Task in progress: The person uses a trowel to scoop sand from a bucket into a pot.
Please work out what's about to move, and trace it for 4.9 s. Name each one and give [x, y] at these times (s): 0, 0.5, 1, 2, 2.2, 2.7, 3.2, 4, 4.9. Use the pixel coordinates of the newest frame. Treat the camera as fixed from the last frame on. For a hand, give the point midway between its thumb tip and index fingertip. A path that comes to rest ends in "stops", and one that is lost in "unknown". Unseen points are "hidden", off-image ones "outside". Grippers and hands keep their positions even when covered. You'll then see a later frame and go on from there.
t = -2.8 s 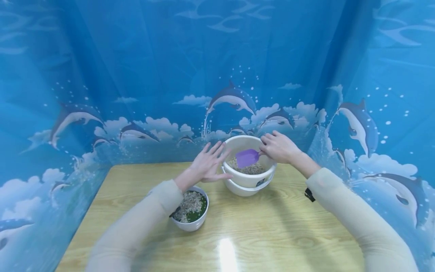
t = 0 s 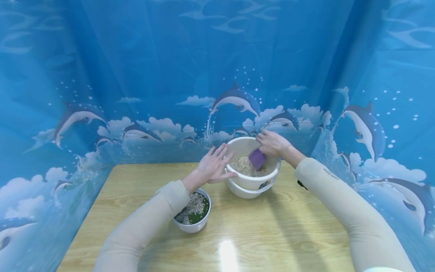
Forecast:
purple plastic trowel: [258, 157] [258, 160] [256, 162] [253, 165] [252, 166] [251, 168] [249, 169] stops
right hand: [267, 149] [267, 153] [266, 156] [259, 158] [257, 160] [255, 161] [254, 165] stops

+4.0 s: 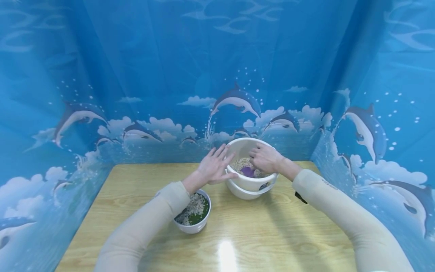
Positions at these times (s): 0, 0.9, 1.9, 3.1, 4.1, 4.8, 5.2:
purple plastic trowel: [249, 171] [248, 171] [248, 169] [249, 166] [251, 164] [254, 163] [254, 162]
right hand: [253, 167] [253, 167] [253, 165] [256, 162] [259, 160] [263, 159] [265, 159]

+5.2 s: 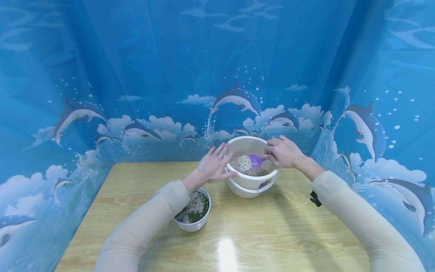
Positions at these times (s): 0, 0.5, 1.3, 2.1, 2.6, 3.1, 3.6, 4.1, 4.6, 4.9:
purple plastic trowel: [254, 161] [254, 160] [254, 160] [253, 160] [252, 160] [252, 160] [252, 161] [248, 164] [245, 167] [242, 169]
right hand: [265, 157] [265, 157] [265, 157] [263, 158] [263, 157] [263, 156] [262, 158] [259, 160] [255, 162] [252, 164]

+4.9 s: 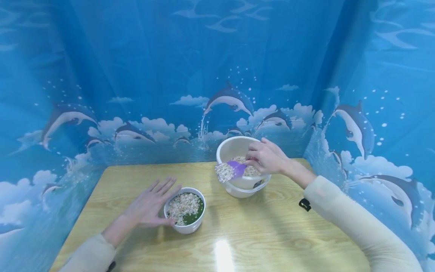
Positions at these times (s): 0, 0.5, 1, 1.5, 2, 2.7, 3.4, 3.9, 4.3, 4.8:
purple plastic trowel: [236, 169] [229, 175] [223, 179] [216, 182] [212, 185] [206, 190] [203, 193] [202, 194] stops
right hand: [246, 164] [239, 168] [232, 173] [226, 175] [222, 179] [216, 183] [212, 185] stops

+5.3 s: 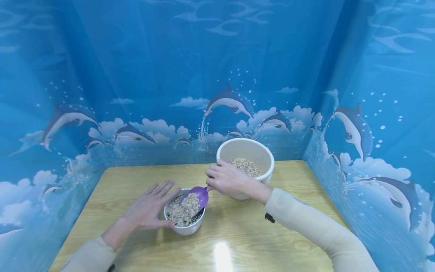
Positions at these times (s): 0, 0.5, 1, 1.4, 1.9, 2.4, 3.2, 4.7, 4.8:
purple plastic trowel: [198, 196] [199, 195] [201, 192] [201, 191] [200, 188] [200, 186] [201, 184] [226, 171] [228, 169]
left hand: [178, 206] [178, 206] [178, 206] [178, 206] [178, 206] [178, 206] [179, 205] [186, 198] [188, 196]
right hand: [207, 187] [208, 185] [209, 182] [209, 181] [209, 178] [208, 175] [211, 172] [238, 162] [240, 162]

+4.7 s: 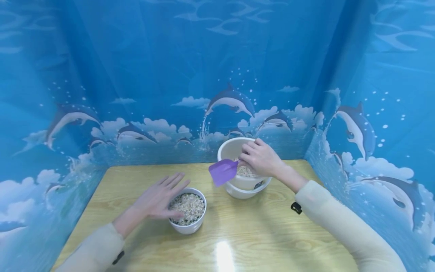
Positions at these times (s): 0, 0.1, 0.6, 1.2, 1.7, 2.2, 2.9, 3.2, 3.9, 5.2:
purple plastic trowel: [226, 170] [229, 169] [239, 162] [246, 157] [248, 157] [250, 157] [251, 157] [252, 156] [252, 157] [246, 162]
left hand: [187, 197] [189, 195] [204, 187] [221, 175] [226, 170] [229, 165] unknown
right hand: [239, 162] [241, 161] [252, 156] [258, 152] [260, 152] [260, 152] [259, 151] [261, 149] [261, 148] [253, 155]

